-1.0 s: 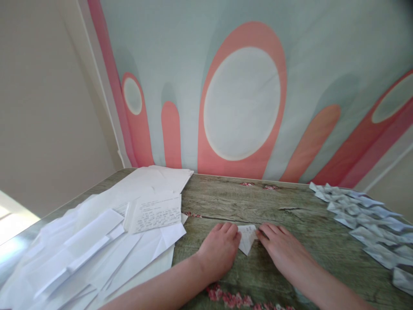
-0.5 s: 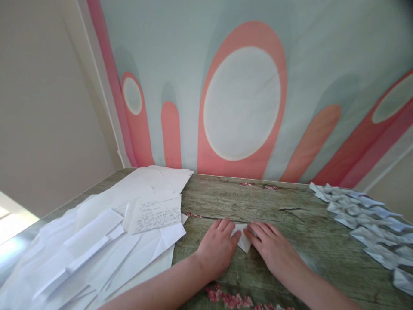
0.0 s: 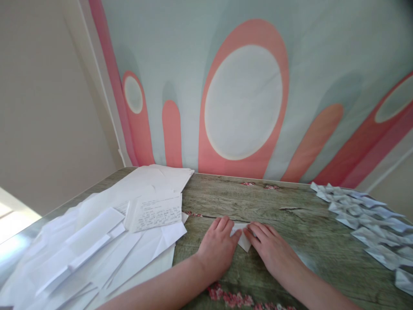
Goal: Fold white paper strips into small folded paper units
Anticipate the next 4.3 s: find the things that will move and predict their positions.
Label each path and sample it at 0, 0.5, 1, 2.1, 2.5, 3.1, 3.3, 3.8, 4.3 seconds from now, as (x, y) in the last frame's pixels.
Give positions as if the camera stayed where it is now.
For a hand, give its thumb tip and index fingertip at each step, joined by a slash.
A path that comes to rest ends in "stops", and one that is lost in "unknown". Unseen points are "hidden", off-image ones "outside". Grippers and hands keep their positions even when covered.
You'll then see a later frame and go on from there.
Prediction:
small white folded paper triangle: (243, 235) (241, 234) (243, 235) (243, 235) (243, 234) (244, 239) (245, 241) (246, 244) (243, 231)
left hand: (236, 244)/(241, 231) (232, 243)/(230, 234) (231, 248)/(227, 240) (231, 247)/(229, 242) (226, 228)/(225, 222) (233, 236)/(228, 225) (233, 237)/(228, 225) (234, 240)/(229, 225) (234, 229)/(232, 224)
right hand: (258, 239)/(245, 232) (257, 239)/(246, 233) (265, 239)/(252, 232) (257, 227)/(253, 222) (254, 231)/(253, 226) (257, 239)/(260, 236) (258, 241)/(262, 238) (256, 242)/(259, 246) (256, 232)/(257, 234)

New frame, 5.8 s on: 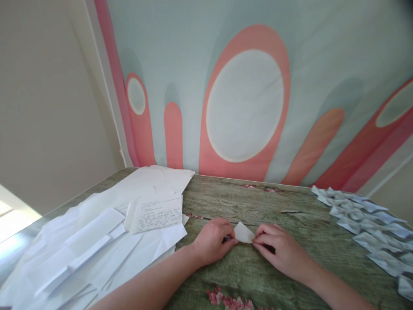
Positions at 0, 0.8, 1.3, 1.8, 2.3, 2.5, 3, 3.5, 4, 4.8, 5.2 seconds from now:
left hand: (238, 242)/(235, 243) (229, 240)/(229, 239) (234, 236)/(230, 238) (236, 239)/(243, 235) (254, 278)/(248, 236) (255, 279)/(248, 235) (254, 275)/(248, 234) (250, 274)/(249, 235) (250, 273)/(250, 237) (249, 269)/(249, 236) (249, 269)/(248, 233)
right hand: (257, 244)/(257, 251) (255, 236)/(259, 245) (255, 236)/(258, 244) (255, 236)/(259, 243) (255, 235)/(259, 242) (256, 235)/(256, 235) (255, 241)/(246, 235) (254, 237)/(244, 236) (255, 237)/(244, 235) (263, 242)/(246, 236) (260, 242)/(246, 235)

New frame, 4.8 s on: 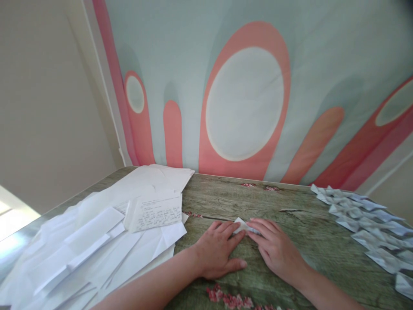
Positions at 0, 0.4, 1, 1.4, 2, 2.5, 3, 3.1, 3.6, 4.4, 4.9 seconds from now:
left hand: (248, 267)/(248, 234) (248, 266)/(247, 231) (251, 267)/(247, 232) (250, 267)/(247, 233) (250, 266)/(247, 233) (250, 265)/(247, 233) (250, 267)/(248, 231) (250, 266)/(247, 231) (250, 267)/(243, 232) (238, 266)/(228, 232) (250, 262)/(241, 233)
right hand: (262, 240)/(245, 234) (259, 240)/(245, 233) (252, 240)/(243, 234) (254, 240)/(246, 235) (263, 237)/(258, 239) (260, 238)/(251, 234) (254, 239)/(246, 233) stops

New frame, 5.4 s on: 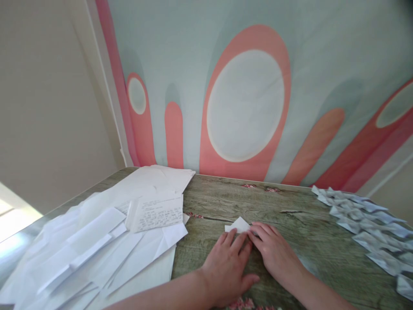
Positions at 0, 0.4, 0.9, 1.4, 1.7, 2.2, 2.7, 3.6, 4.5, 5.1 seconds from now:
small white folded paper triangle: (240, 226) (242, 226) (243, 227) (243, 226) (240, 225) (243, 230) (242, 227) (245, 230) (247, 232) (248, 237)
left hand: (264, 284)/(254, 242) (266, 283)/(254, 242) (257, 267)/(252, 243) (240, 246)/(247, 237) (236, 239)/(236, 222) (235, 236)/(239, 231) (234, 232)/(237, 231) (241, 236)/(240, 237) (240, 237)/(243, 239) (247, 245)/(246, 244)
right hand: (255, 241)/(247, 235) (258, 240)/(249, 235) (269, 238)/(260, 240) (257, 232)/(256, 229) (257, 232)/(257, 232) (258, 233)/(257, 235) (259, 229)/(259, 227) (262, 238)/(257, 233) (261, 239)/(254, 236) (257, 244)/(250, 243)

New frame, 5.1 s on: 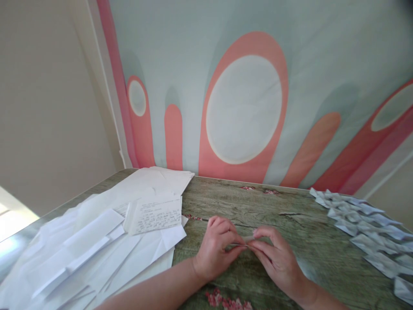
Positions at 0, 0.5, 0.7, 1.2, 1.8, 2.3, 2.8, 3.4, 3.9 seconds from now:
small white folded paper triangle: (247, 239) (246, 237) (248, 238) (248, 238) (246, 217) (244, 219) (244, 219) (244, 226) (245, 224)
left hand: (245, 247)/(245, 246) (245, 245)/(243, 245) (245, 246)/(246, 245) (244, 246)/(246, 241) (226, 220)/(224, 218) (227, 219)/(225, 218) (229, 222)/(226, 217) (230, 224)/(229, 221) (231, 225)/(232, 225)
right hand: (255, 246)/(249, 245) (258, 244)/(253, 244) (257, 246)/(251, 244) (257, 246)/(251, 244) (263, 226)/(262, 228) (261, 228)/(260, 231) (261, 228)/(260, 231) (255, 235)/(256, 240) (260, 231)/(257, 233)

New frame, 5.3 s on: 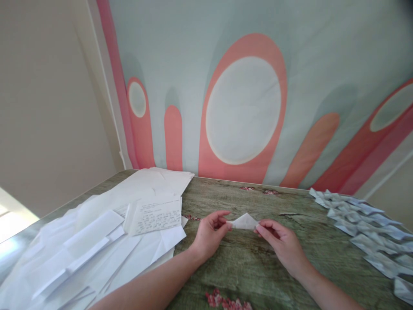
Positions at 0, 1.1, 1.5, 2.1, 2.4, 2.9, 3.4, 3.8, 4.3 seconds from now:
small white folded paper triangle: (245, 223) (245, 225) (244, 221) (244, 224) (244, 225) (245, 224) (249, 227) (252, 232) (252, 232)
left hand: (233, 225)/(231, 215) (236, 228)/(232, 233) (234, 223)/(233, 228) (232, 222)/(231, 223) (231, 226)/(235, 222) (232, 229)/(237, 223) (232, 228)/(236, 229) (238, 235)/(242, 240) (237, 235)/(238, 228)
right hand: (259, 228)/(257, 229) (255, 232)/(251, 226) (257, 227)/(252, 221) (255, 232)/(249, 226) (255, 233)/(249, 228) (258, 230)/(252, 226) (265, 227)/(254, 224) (257, 233)/(257, 241) (257, 232)/(257, 240)

